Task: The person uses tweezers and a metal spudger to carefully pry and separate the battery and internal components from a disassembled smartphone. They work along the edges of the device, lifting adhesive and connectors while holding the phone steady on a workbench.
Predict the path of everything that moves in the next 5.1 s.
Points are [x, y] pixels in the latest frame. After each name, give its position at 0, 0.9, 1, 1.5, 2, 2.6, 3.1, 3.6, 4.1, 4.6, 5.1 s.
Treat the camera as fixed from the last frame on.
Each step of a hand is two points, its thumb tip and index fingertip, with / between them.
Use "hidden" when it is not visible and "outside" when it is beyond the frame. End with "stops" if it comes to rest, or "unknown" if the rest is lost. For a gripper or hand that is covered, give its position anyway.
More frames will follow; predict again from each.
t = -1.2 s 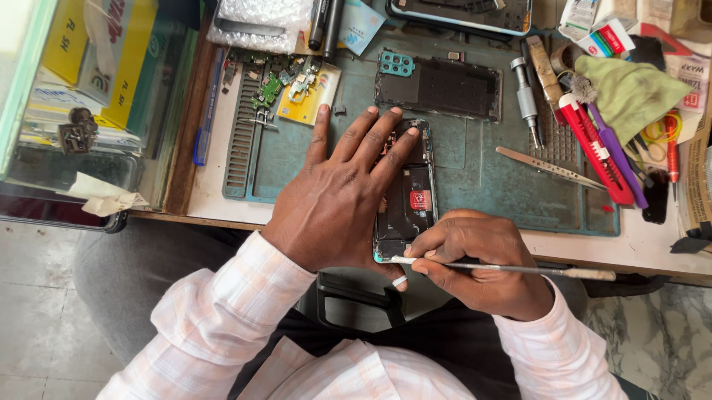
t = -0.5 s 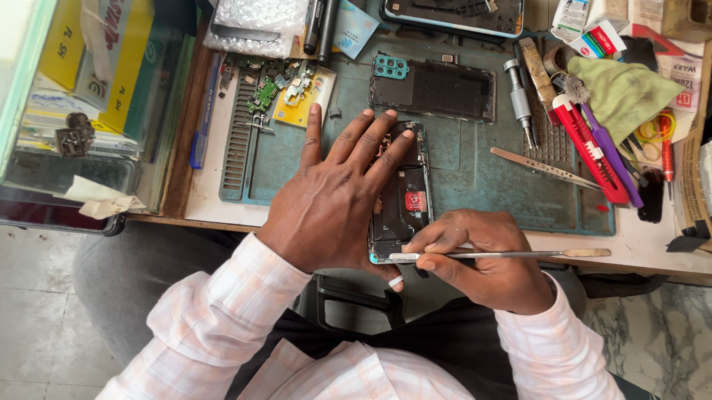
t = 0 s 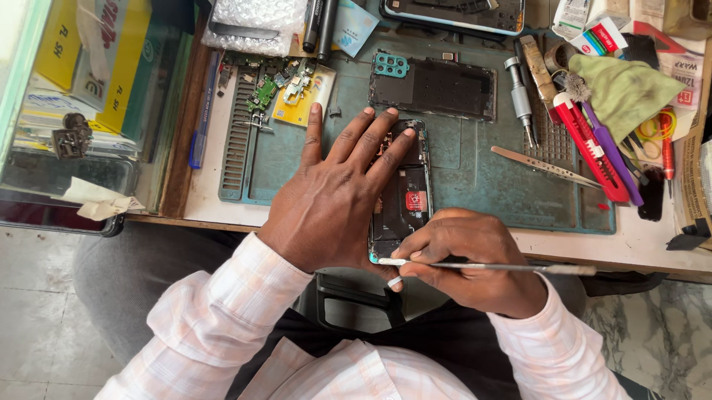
long metal spudger: [487, 267] [483, 274] [483, 278] [504, 270] [514, 262] [515, 255] [506, 257] [528, 250] [530, 260] [536, 261] [527, 266]
opened smartphone with red-labelled battery: [400, 192] [400, 191] [400, 191] [400, 183] [401, 180] [401, 181] [402, 180] [403, 182] [403, 182] [404, 181] [401, 169]
left hand: [395, 291]/[405, 126] [395, 288]/[403, 128] [394, 288]/[403, 126] [408, 283]/[395, 118] [387, 282]/[398, 122] [394, 284]/[398, 121] [397, 283]/[398, 120] [396, 284]/[398, 120] [392, 284]/[402, 121] [403, 297]/[402, 134] [408, 279]/[418, 172]
right hand: [405, 272]/[424, 267] [402, 278]/[418, 270] [399, 279]/[416, 267] [425, 254]/[447, 246] [437, 260]/[446, 246] [436, 251]/[448, 243] [430, 254]/[440, 245] [454, 248]/[460, 240] [451, 258]/[459, 250] [453, 254]/[464, 246] [453, 267]/[465, 257]

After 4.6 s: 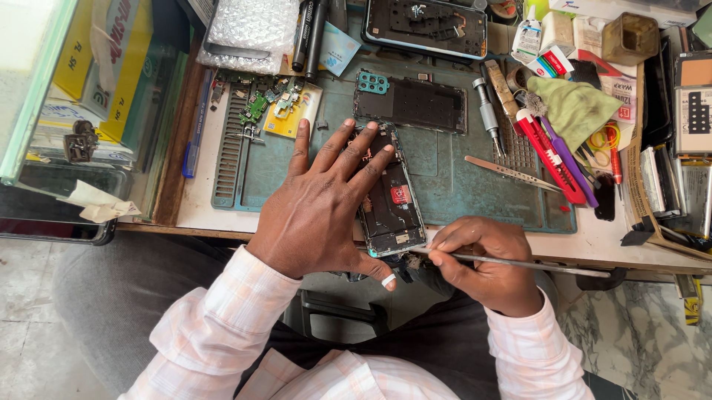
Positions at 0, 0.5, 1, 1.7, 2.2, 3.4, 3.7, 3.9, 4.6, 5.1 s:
long metal spudger: [511, 262] [503, 267] [497, 264] [483, 232] [508, 246] [499, 240] [506, 231] [509, 225] [517, 229] [470, 257]
left hand: [390, 303]/[384, 147] [393, 284]/[400, 181] [398, 297]/[386, 286] [380, 276]/[375, 165] [402, 266]/[378, 164] [403, 266]/[379, 168] [402, 266]/[379, 165] [399, 265]/[378, 165] [400, 269]/[384, 169] [379, 257]/[375, 203]
right hand: [435, 259]/[445, 251] [436, 272]/[446, 261] [437, 295]/[442, 275] [436, 236]/[438, 230] [434, 251]/[435, 239] [427, 252]/[426, 239] [431, 241]/[432, 236] [432, 237]/[433, 234] [457, 248]/[454, 241] [449, 246]/[428, 232]

